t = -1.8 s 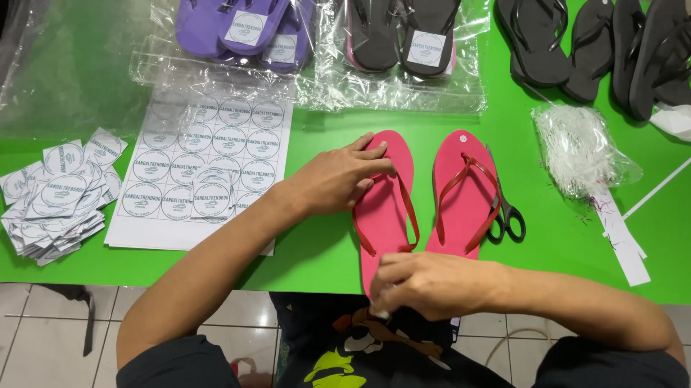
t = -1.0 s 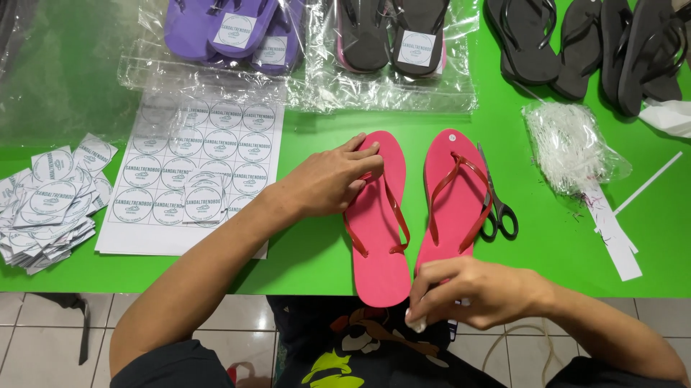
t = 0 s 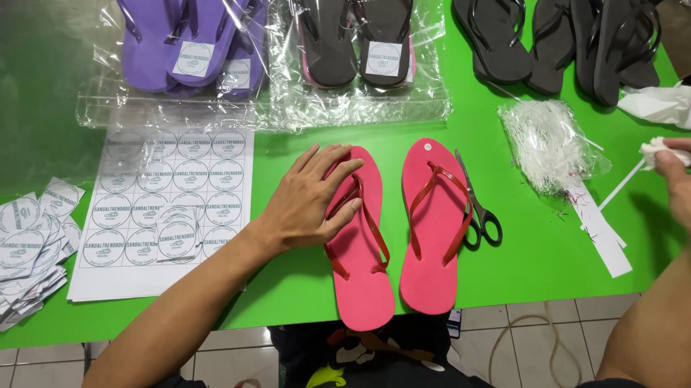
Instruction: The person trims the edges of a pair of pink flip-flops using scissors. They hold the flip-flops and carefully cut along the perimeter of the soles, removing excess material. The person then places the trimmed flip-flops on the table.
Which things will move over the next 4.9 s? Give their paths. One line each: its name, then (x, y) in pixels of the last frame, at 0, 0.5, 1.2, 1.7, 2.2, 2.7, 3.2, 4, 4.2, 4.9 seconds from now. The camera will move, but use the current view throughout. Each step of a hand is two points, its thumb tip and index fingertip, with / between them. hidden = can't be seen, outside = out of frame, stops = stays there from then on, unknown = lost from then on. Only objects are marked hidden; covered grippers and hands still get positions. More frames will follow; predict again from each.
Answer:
pink flip-flop with white sticker: (433, 225) (433, 225) (424, 234) (382, 243) (359, 206) (381, 167) (347, 173) (341, 154) (340, 163) (332, 168)
pink flip-flop: (360, 237) (360, 238) (329, 252) (329, 263) stops
black-handled scissors: (475, 207) (475, 207) (475, 207) (475, 207) (475, 207) (475, 207) (475, 207) (475, 206) (469, 205) (464, 231)
small crumpled white tissue wad: (659, 153) (629, 157) stops
left hand: (359, 203)/(362, 165) (354, 195)/(362, 177) (360, 202)/(361, 150) (380, 225)/(362, 163) (347, 185)/(340, 149) (357, 252)/(359, 147) (367, 217)/(395, 216) (357, 201)/(372, 197) (373, 229)/(385, 209) (369, 221)/(370, 216)
right hand: (655, 150)/(659, 141) (541, 198)/(543, 184) (448, 208)/(441, 180) (377, 283)/(368, 260) (398, 271)/(399, 234) (418, 229)/(427, 211) (404, 280)/(401, 222) (473, 241)/(485, 212) (479, 237)/(485, 207) (460, 267)/(451, 232)

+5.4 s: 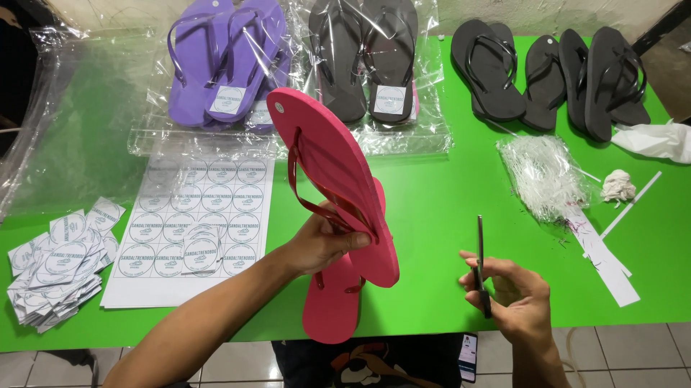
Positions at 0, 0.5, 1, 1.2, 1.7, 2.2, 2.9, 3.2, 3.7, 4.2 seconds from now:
pink flip-flop with white sticker: (343, 189) (333, 192) (323, 198) (322, 196) (320, 201) (325, 201) (345, 201) (359, 204) (358, 227) (324, 228)
black-handled scissors: (483, 274) (442, 294) (425, 287) (420, 288) (422, 289) (422, 289) (431, 278) (425, 279) (415, 281) (408, 289)
left hand: (371, 240)/(373, 234) (365, 240)/(373, 229) (367, 243)/(367, 231) (365, 244)/(367, 231) (370, 249)/(372, 235) (371, 253)/(373, 237) (369, 242)/(374, 239) (375, 244)/(375, 242) (359, 231)/(371, 227) (344, 249)/(348, 226)
right hand: (466, 298)/(471, 266) (427, 314)/(429, 286) (419, 325)/(427, 281) (417, 321)/(431, 282) (418, 320)/(433, 288) (429, 312)/(435, 292) (411, 314)/(431, 277) (399, 297)/(420, 278) (386, 301)/(405, 281) (387, 321)/(413, 286)

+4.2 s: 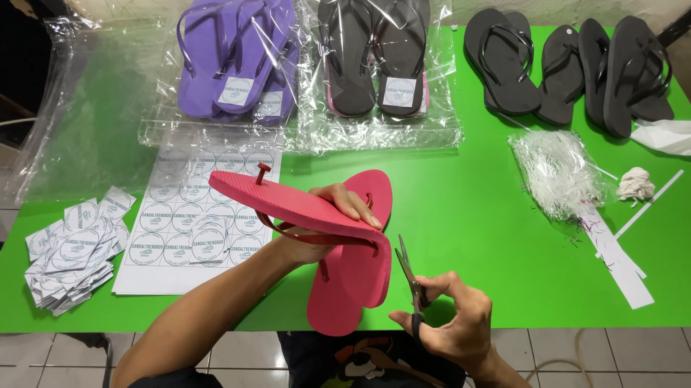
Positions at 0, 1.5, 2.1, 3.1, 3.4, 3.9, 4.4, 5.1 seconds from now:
pink flip-flop with white sticker: (329, 221) (331, 225) (338, 226) (342, 223) (344, 223) (350, 222) (353, 222) (357, 224)
left hand: (349, 243)/(354, 220) (354, 237)/(356, 226) (360, 239)/(359, 228) (371, 248)/(363, 235) (375, 251)/(370, 243) (376, 248)/(369, 236) (376, 250)/(375, 239) (377, 255)/(380, 249)
right hand: (392, 316)/(419, 282) (395, 314)/(420, 293) (398, 316)/(426, 298) (400, 312)/(431, 292) (404, 307)/(431, 296) (402, 313)/(432, 292) (401, 318)/(434, 289) (400, 319)/(432, 286)

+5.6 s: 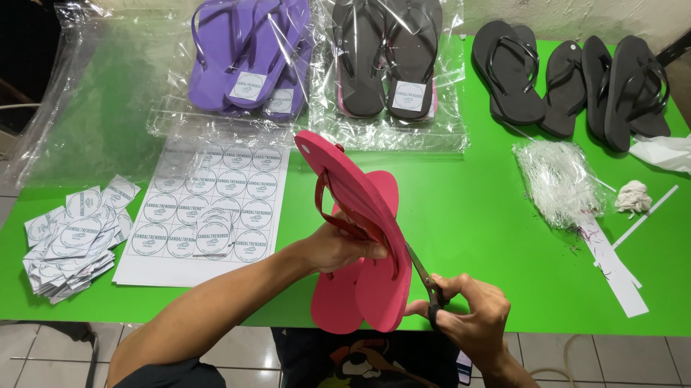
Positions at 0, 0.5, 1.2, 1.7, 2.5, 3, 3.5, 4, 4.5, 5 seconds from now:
pink flip-flop with white sticker: (370, 220) (381, 223) (379, 232) (376, 234) (378, 236) (379, 236) (379, 238) (391, 232) (397, 239) (391, 242)
black-handled scissors: (430, 285) (439, 284) (432, 285) (428, 288) (429, 290) (430, 292) (430, 286) (438, 282) (444, 288) (434, 285)
left hand: (388, 253)/(392, 247) (382, 235)/(393, 206) (375, 240)/(378, 230) (377, 243)/(380, 233) (379, 247)/(384, 241) (380, 248)/(383, 241) (383, 251)/(387, 245) (382, 237)/(395, 227) (384, 232)/(389, 222) (380, 229)/(382, 216)
right hand: (404, 313)/(436, 293) (418, 307)/(445, 288) (412, 306)/(438, 292) (409, 312)/(437, 300) (409, 310)/(435, 295) (409, 326)/(431, 288) (411, 307)/(436, 290) (422, 299)/(442, 287) (428, 301)/(446, 286) (431, 296)/(439, 287)

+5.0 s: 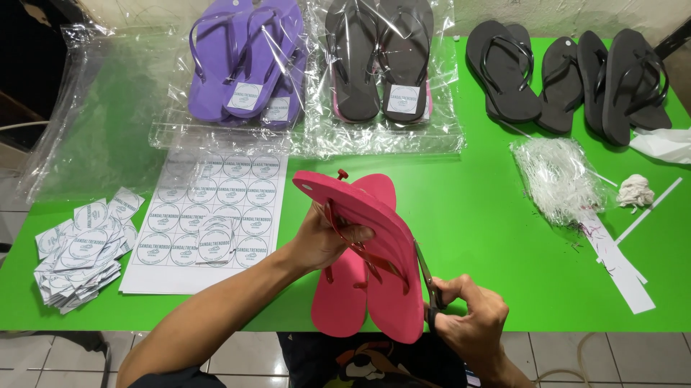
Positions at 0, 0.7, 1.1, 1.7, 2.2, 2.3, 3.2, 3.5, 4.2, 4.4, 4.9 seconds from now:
black-handled scissors: (431, 286) (433, 283) (433, 287) (433, 285) (439, 282) (439, 283) (436, 283) (437, 283) (444, 285) (438, 282) (445, 282)
left hand: (372, 232)/(374, 218) (376, 238)/(377, 224) (376, 239)/(379, 225) (377, 240)/(380, 225) (377, 239)/(380, 226) (378, 239)/(380, 226) (381, 244)/(385, 233) (381, 244)/(385, 232) (381, 245)/(384, 236) stops
right hand: (429, 296)/(436, 288) (418, 297)/(439, 292) (418, 307)/(437, 287) (437, 302)/(439, 285) (426, 297)/(442, 282) (423, 300)/(441, 284) (418, 301)/(441, 291) (419, 303)/(439, 282) stops

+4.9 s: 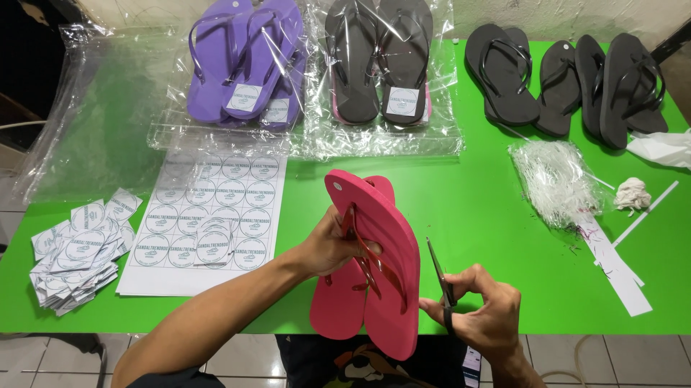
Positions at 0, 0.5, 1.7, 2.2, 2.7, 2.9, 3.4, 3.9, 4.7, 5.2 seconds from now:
pink flip-flop with white sticker: (387, 254) (388, 259) (388, 259) (387, 261) (395, 259) (392, 268) (386, 274) stops
left hand: (381, 250)/(384, 243) (384, 253)/(384, 242) (385, 253)/(387, 243) (385, 256)/(386, 251) (376, 254)/(389, 192) (370, 238)/(387, 168) (376, 241)/(381, 221) (377, 242)/(380, 225) (377, 247)/(380, 230) (378, 248)/(380, 232)
right hand: (421, 307)/(445, 284) (419, 301)/(444, 287) (417, 296)/(444, 289) (419, 301)/(446, 285) (426, 294)/(451, 288) (422, 296)/(448, 294) (417, 309)/(445, 297) (420, 316)/(446, 295) (427, 316)/(454, 293) (427, 304)/(458, 296)

